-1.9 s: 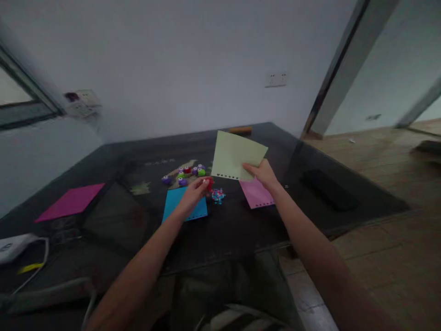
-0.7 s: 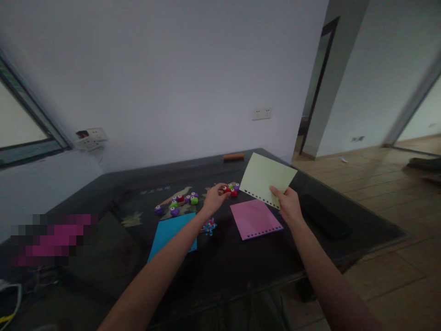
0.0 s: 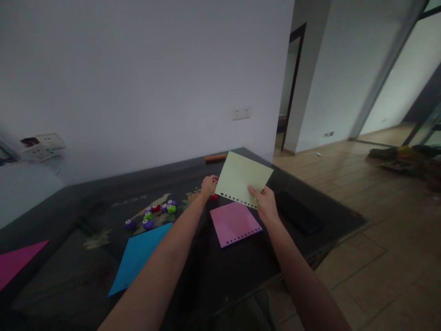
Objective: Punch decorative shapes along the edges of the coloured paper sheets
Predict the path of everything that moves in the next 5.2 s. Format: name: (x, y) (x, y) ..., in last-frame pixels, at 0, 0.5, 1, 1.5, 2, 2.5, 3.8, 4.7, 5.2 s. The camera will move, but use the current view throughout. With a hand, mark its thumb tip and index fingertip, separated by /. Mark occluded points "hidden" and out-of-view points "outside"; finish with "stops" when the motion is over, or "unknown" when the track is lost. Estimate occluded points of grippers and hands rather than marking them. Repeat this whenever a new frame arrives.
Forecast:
pale green paper sheet: (243, 179) (242, 179) (242, 180) (222, 201) (229, 209) (234, 216) (235, 219) stops
right hand: (248, 187)/(249, 184) (248, 187)/(249, 183) (248, 188)/(249, 184) (232, 203)/(232, 198) (239, 198)/(240, 196) (242, 203)/(241, 201) (245, 206)/(245, 202) stops

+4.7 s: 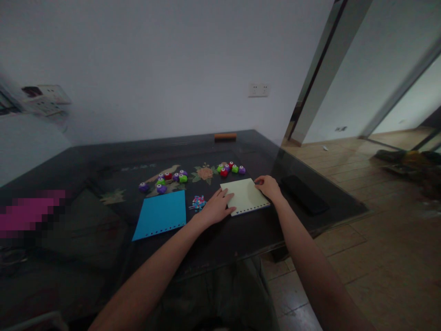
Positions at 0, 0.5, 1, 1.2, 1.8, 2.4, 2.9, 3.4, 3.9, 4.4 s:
bright blue paper sheet: (161, 214) (161, 214) (161, 214) (161, 214) (161, 214) (161, 214) (161, 214) (161, 213) (160, 209) (158, 199)
left hand: (235, 209)/(234, 195) (235, 209)/(233, 195) (233, 200)/(232, 186) (203, 187)/(206, 179) (153, 197)/(156, 192) (161, 210)/(159, 194) (162, 210)/(159, 194) (162, 211)/(158, 194) (157, 203)/(151, 189) (152, 191)/(155, 192)
right hand: (257, 186)/(255, 183) (257, 186)/(255, 183) (256, 184)/(255, 183) (253, 179)/(253, 181) (182, 188)/(184, 187) (174, 205)/(180, 190) (174, 204)/(177, 191) (179, 197)/(180, 191) (178, 193)/(183, 193) (179, 184)/(182, 187)

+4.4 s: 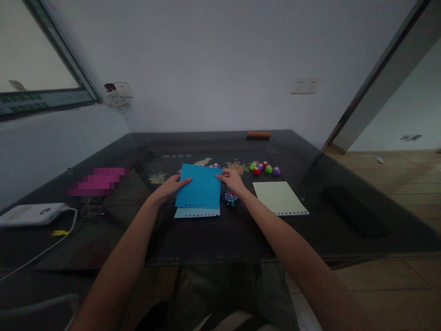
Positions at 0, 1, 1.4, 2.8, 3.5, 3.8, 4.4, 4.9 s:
bright blue paper sheet: (200, 186) (211, 180) (210, 180) (183, 159) (200, 162) (218, 160) stops
green craft punch: hidden hidden hidden (217, 171) (230, 172) (243, 178) (241, 184) (241, 183)
left hand: (193, 178)/(193, 179) (207, 191)/(202, 193) (206, 195)/(201, 196) (195, 175)/(193, 178) (208, 180)/(204, 186) (225, 179)/(223, 181) (222, 183)/(220, 188) (222, 183)/(221, 188)
right hand: (216, 176)/(218, 178) (222, 170)/(223, 171) (227, 163)/(225, 169) (214, 173)/(217, 169) (225, 176)/(227, 172) (239, 183)/(240, 175) (239, 188)/(239, 179) (239, 188)/(240, 180)

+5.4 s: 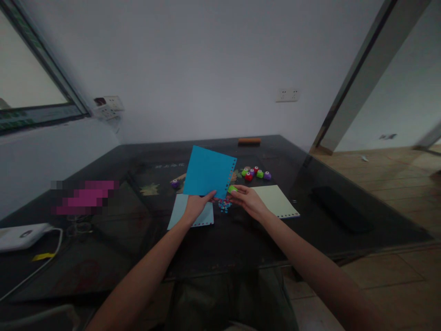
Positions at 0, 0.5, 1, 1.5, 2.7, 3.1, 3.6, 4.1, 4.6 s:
right hand: (231, 193)/(231, 188) (229, 195)/(230, 189) (226, 198)/(227, 192) stops

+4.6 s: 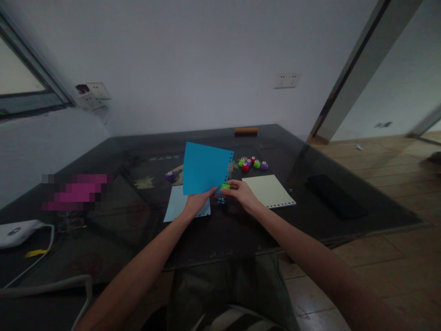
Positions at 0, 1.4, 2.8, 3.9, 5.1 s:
bright blue paper sheet: (207, 168) (208, 168) (205, 168) (197, 165) (196, 169)
right hand: (220, 191)/(224, 187) (221, 191)/(226, 187) (220, 191)/(222, 183) (224, 183)/(223, 190) (224, 190)/(224, 189)

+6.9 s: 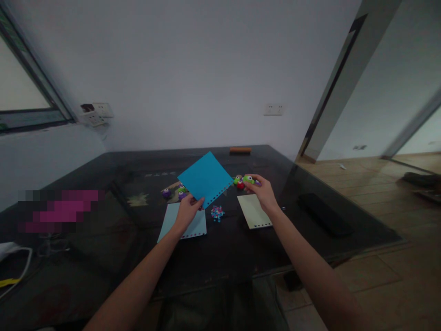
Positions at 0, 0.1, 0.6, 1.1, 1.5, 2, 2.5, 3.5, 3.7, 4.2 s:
bright blue paper sheet: (206, 179) (206, 179) (209, 181) (209, 181) (209, 181) (210, 183) (214, 185) (226, 187) (236, 185) (264, 201)
left hand: (205, 199)/(203, 200) (205, 199)/(203, 201) (206, 200)/(204, 202) (207, 201)/(204, 203) (207, 201)/(205, 203) (208, 202)/(206, 203) (210, 204)/(209, 205) (210, 199)/(209, 193) (220, 196)/(212, 179) (245, 206)/(247, 203)
right hand: (242, 185)/(244, 179) (249, 178)/(251, 173) (249, 184)/(251, 182) (245, 190)/(244, 184) (247, 190)/(245, 184) (248, 189)/(246, 185) (241, 183)/(239, 183) (242, 185)/(243, 184) (251, 183)/(252, 180) (275, 198)/(275, 193)

